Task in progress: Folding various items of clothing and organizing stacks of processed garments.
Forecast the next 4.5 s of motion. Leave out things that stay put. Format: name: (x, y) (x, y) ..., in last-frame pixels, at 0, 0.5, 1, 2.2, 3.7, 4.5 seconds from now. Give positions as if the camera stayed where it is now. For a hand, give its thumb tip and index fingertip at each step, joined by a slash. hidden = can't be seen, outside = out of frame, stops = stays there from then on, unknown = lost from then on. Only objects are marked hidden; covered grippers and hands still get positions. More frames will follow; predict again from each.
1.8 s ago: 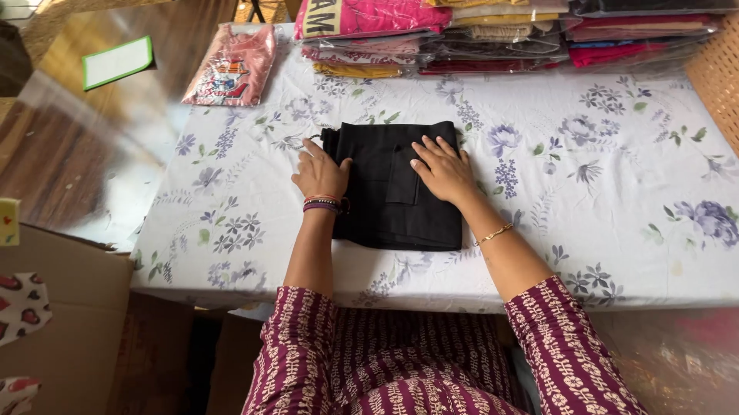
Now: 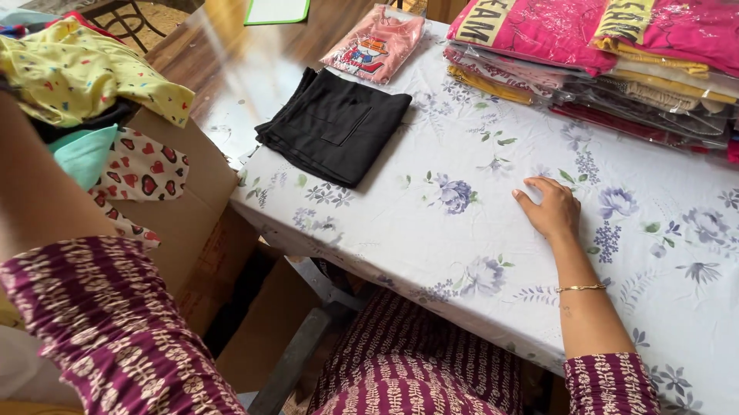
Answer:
white cargo pants: hidden hidden hidden (680, 176) (513, 273) (533, 167)
right hand: (515, 193)/(527, 184) (515, 191)/(527, 181) (517, 186)/(523, 175) outside (699, 369)/(697, 370) outside

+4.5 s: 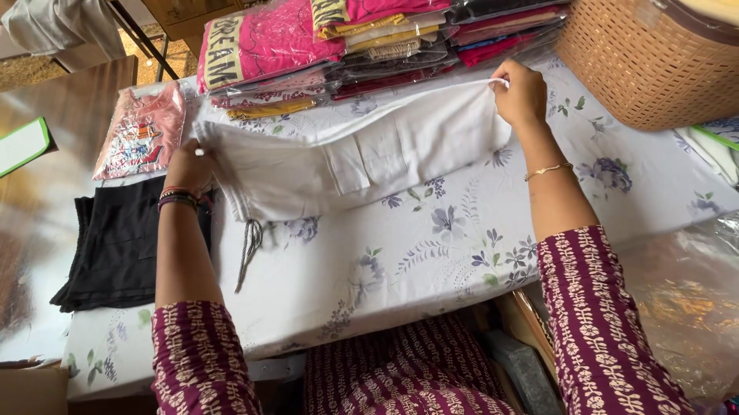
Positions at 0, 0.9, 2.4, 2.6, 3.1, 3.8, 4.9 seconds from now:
white cargo pants: (352, 161) (380, 200) (394, 199) (402, 199) (362, 212) (397, 195) (356, 221)
left hand: (214, 156)/(213, 149) (345, 202)/(336, 179) unknown
right hand: (489, 89)/(491, 86) (487, 171)/(500, 160) (532, 141)/(530, 133) (540, 142)/(538, 124) (393, 160)/(390, 131) (444, 124)/(440, 96) (362, 200)/(359, 171)

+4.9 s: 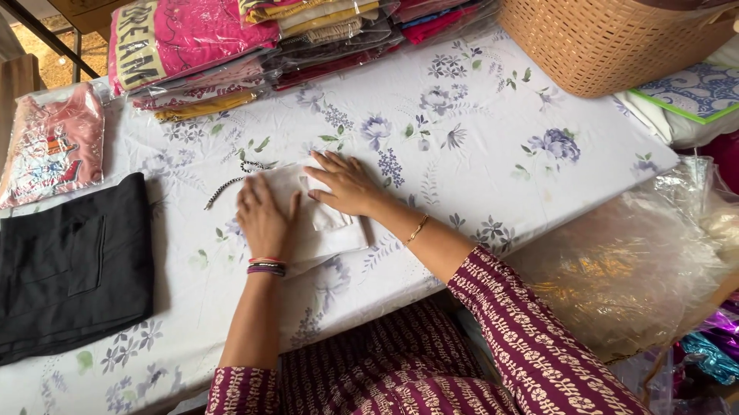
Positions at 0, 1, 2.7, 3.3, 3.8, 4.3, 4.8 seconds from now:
white cargo pants: (309, 219) (69, 267) (44, 275) stops
gray printed T-shirt: hidden hidden hidden hidden hidden (301, 196) (297, 217)
left hand: (298, 198)/(262, 176) (23, 276)/(7, 269) unknown
right hand: (314, 195)/(307, 165) (348, 183)/(346, 162) (330, 175)/(329, 160) (328, 176)/(325, 160) (321, 183)/(313, 162) (347, 146)/(341, 123) (310, 227)/(297, 202)

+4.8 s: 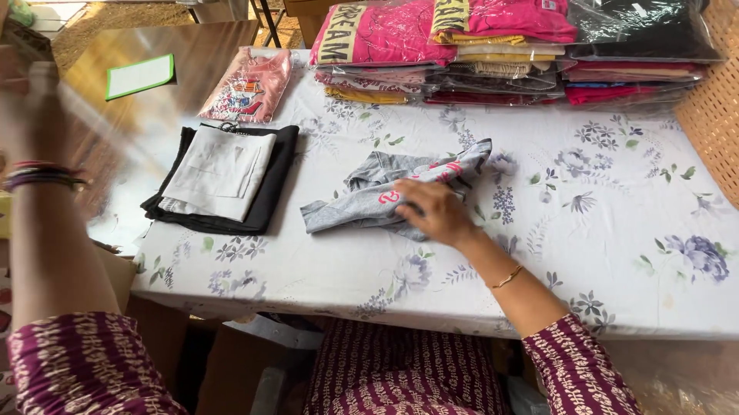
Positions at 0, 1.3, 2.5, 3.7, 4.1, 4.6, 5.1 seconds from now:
gray printed T-shirt: (393, 196) (431, 167) (407, 234) (443, 195) (446, 179) (451, 187) (458, 185)
right hand: (399, 209)/(398, 184) (499, 163)/(492, 148) (452, 214)/(441, 194) (589, 139)/(592, 123) (556, 118)/(564, 123) (556, 130)/(576, 111) (555, 126)/(557, 119)

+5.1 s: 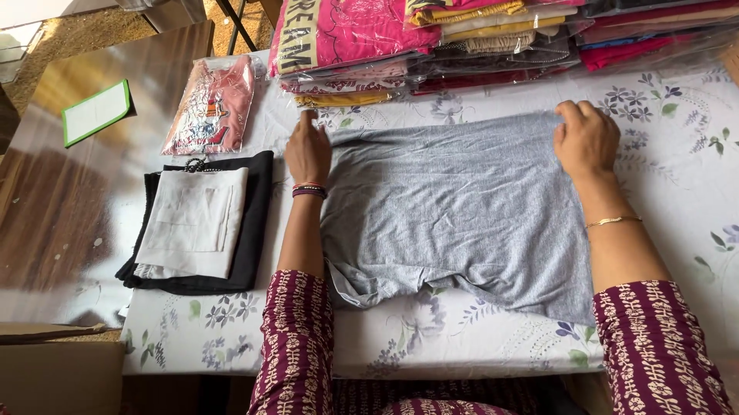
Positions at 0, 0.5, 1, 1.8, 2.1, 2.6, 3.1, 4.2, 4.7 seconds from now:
gray printed T-shirt: (453, 210) (446, 210) (443, 214) (470, 215) (477, 225) (460, 232) (470, 235) (469, 211) (475, 204)
left hand: (324, 128)/(319, 120) (390, 159)/(373, 129) (386, 239)/(375, 202) (339, 287)/(339, 276) (316, 325)/(320, 311) (311, 272)/(299, 264) (355, 382)/(357, 344) (320, 208)/(318, 207) (315, 245)/(314, 236)
right hand: (557, 125)/(559, 117) (488, 164)/(488, 136) (493, 165)/(500, 138) (638, 320)/(624, 302) (688, 307)/(675, 299) (578, 253)/(579, 214) (593, 342)/(578, 286) (633, 214)/(628, 197) (642, 232)/(631, 214)

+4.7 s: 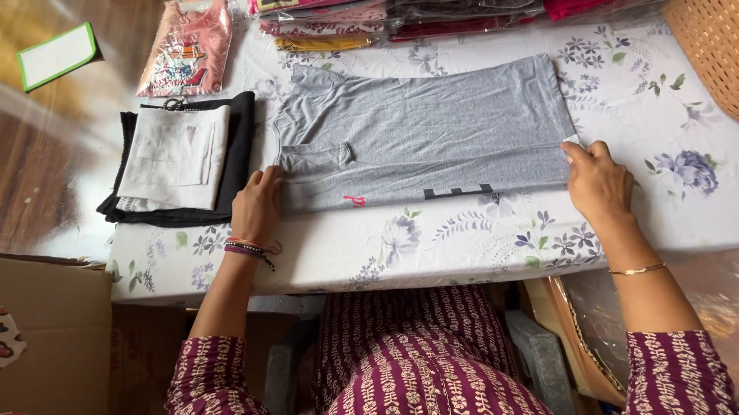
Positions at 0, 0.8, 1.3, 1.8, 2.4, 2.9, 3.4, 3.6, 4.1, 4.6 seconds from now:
gray printed T-shirt: (425, 138) (428, 136) (430, 135) (419, 135) (420, 136) (426, 126) (434, 137) (423, 143) (416, 149) (425, 156)
left hand: (277, 179)/(276, 171) (323, 146)/(315, 138) (327, 136)/(322, 126) (316, 175)/(304, 145) (295, 62)/(289, 66) (306, 64)/(299, 58) (285, 105)/(280, 87) (290, 122)/(288, 107) (291, 130)/(290, 120) (280, 133)/(283, 131)
right hand: (571, 163)/(563, 147) (476, 172)/(470, 147) (475, 173)/(469, 149) (516, 149)/(517, 120) (516, 62)/(498, 41) (522, 64)/(519, 58) (545, 100)/(551, 82) (539, 104)/(541, 78) (545, 81)/(543, 80) (574, 121)/(575, 116)

